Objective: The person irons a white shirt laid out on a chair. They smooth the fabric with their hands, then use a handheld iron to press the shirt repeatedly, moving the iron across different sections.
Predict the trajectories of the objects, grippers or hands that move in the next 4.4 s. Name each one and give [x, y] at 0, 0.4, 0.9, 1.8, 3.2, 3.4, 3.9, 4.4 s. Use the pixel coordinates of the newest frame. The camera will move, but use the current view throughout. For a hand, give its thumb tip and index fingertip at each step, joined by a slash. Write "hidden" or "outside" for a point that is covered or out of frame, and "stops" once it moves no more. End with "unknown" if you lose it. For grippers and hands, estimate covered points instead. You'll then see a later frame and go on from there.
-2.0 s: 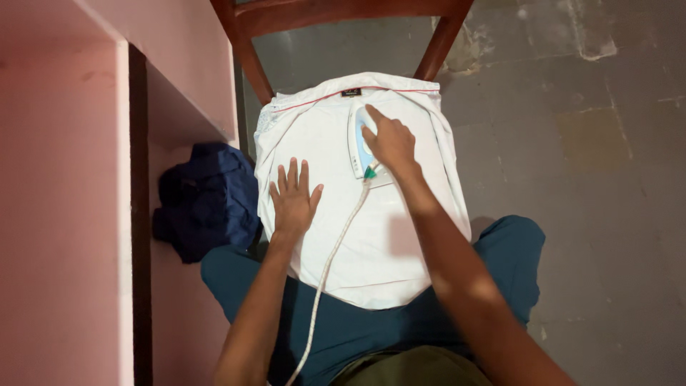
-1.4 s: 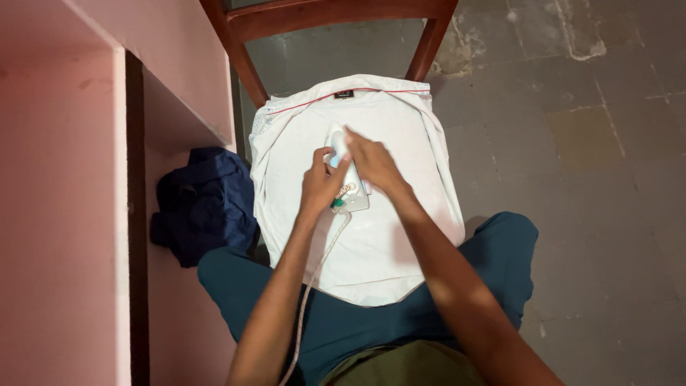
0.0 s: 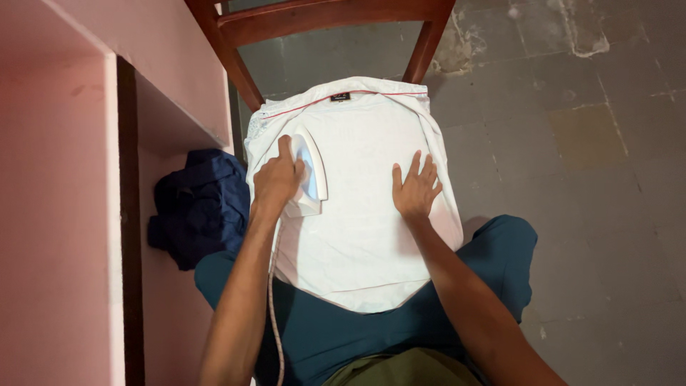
white and blue iron: [303, 172] [291, 161] [285, 152] [279, 166] [290, 158] [291, 172] [285, 155] [286, 167]
left hand: [300, 162]/[285, 138] [287, 144]/[275, 128] [275, 133]/[262, 118] [272, 151]/[257, 133] [284, 141]/[273, 123] [287, 157]/[275, 137] [279, 138]/[267, 120] [282, 151]/[272, 131]

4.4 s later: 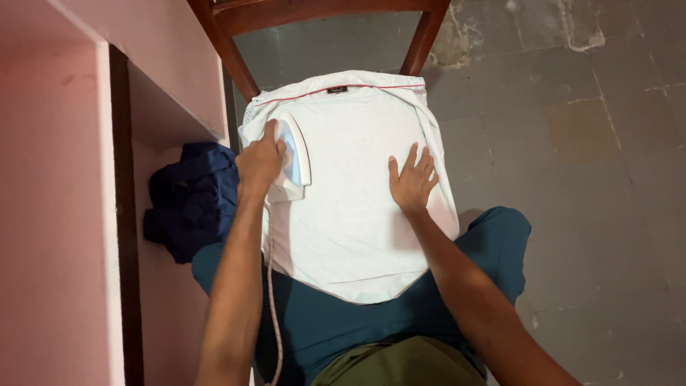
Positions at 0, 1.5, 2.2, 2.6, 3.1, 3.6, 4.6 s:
white and blue iron: [286, 158] [297, 161] [294, 152] [298, 159] [297, 146] [294, 149] [297, 162]
left hand: [282, 141]/[272, 121] [294, 143]/[281, 124] [291, 133]/[279, 114] [294, 139]/[281, 121] [292, 129]/[280, 112] [290, 131]/[278, 112] [296, 146]/[285, 125]

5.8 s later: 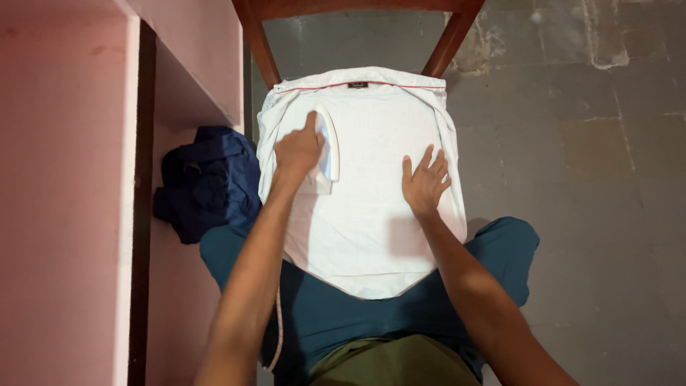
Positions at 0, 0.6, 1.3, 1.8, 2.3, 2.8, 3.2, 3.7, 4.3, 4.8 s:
white and blue iron: [318, 150] [326, 133] [326, 143] [330, 149] [332, 142] [332, 161] [332, 140] [336, 154] [340, 160] [341, 143]
left hand: [320, 135]/[312, 113] [329, 114]/[320, 93] [328, 124]/[320, 103] [332, 135]/[325, 113] [334, 125]/[327, 105] [335, 146]/[327, 124] [333, 125]/[326, 106] [340, 140]/[331, 120] [346, 147]/[336, 125] [345, 127]/[336, 105]

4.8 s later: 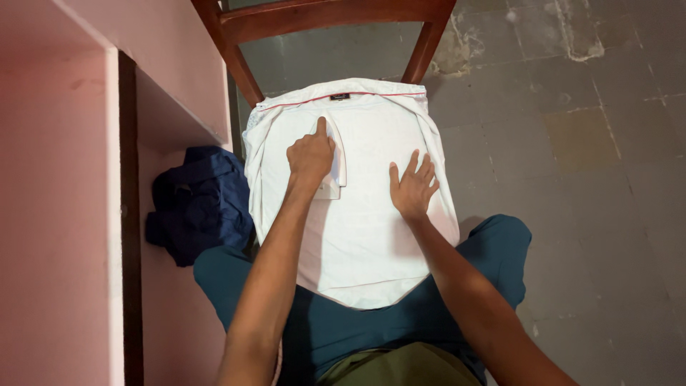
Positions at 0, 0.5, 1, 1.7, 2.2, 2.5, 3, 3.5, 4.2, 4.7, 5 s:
white and blue iron: [327, 157] [333, 176] [334, 163] [321, 150] [332, 168] [336, 148] [350, 163] [355, 137] [371, 133] [396, 143] [399, 138]
left hand: [329, 140]/[319, 119] [339, 162]/[327, 139] [337, 148]/[326, 126] [322, 132]/[312, 113] [337, 154]/[326, 134] [342, 130]/[331, 113] [319, 133]/[315, 128] [313, 179]/[297, 156] stops
right hand: [392, 167]/[418, 153] [392, 166]/[418, 152] [392, 168]/[418, 153] [392, 168]/[418, 154] [393, 168]/[418, 154] [393, 168]/[419, 154] [359, 141]/[370, 124] [352, 127]/[358, 99] [372, 122]/[375, 99] [403, 134]/[407, 110] [406, 127]/[411, 104]

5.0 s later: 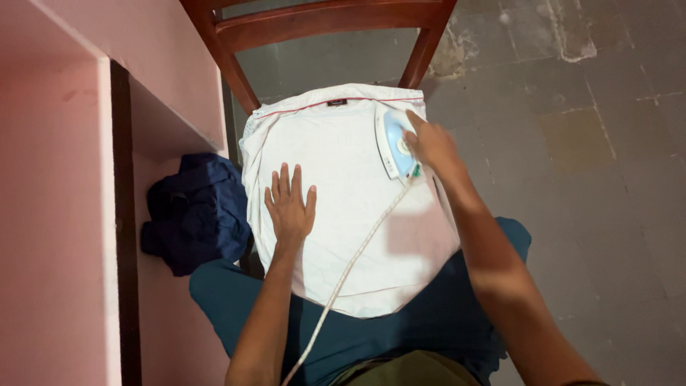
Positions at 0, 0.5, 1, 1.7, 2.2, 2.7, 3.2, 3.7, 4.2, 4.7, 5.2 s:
white and blue iron: [400, 145] [410, 139] [416, 157] [409, 162] [399, 142] [384, 136] [383, 150] [390, 139] [402, 132] [415, 148] [409, 170]
right hand: [407, 134]/[411, 110] [417, 127]/[421, 105] [424, 146]/[429, 122] [415, 151]/[421, 130] [403, 131]/[408, 109] [386, 119]/[388, 97] [385, 134]/[388, 112] [394, 122]/[397, 102] [407, 115]/[411, 95] [423, 134]/[429, 115] [414, 159]/[421, 138]

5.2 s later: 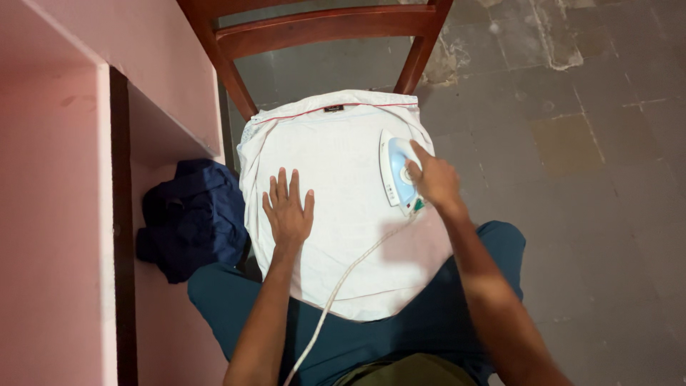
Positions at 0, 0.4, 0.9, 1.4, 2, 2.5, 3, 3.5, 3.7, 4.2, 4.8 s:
white and blue iron: [403, 174] [394, 159] [376, 160] [385, 176] [391, 167] [395, 154] [397, 170] [398, 162] [396, 176] [394, 155] [388, 166]
right hand: [408, 163]/[415, 142] [397, 146]/[403, 125] [378, 148]/[381, 126] [389, 166]/[393, 144] [395, 157]/[400, 136] [400, 142]/[407, 122] [402, 160]/[409, 139] [401, 151]/[409, 131] [401, 166]/[408, 145] [400, 143]/[407, 123] [393, 155]/[400, 134]

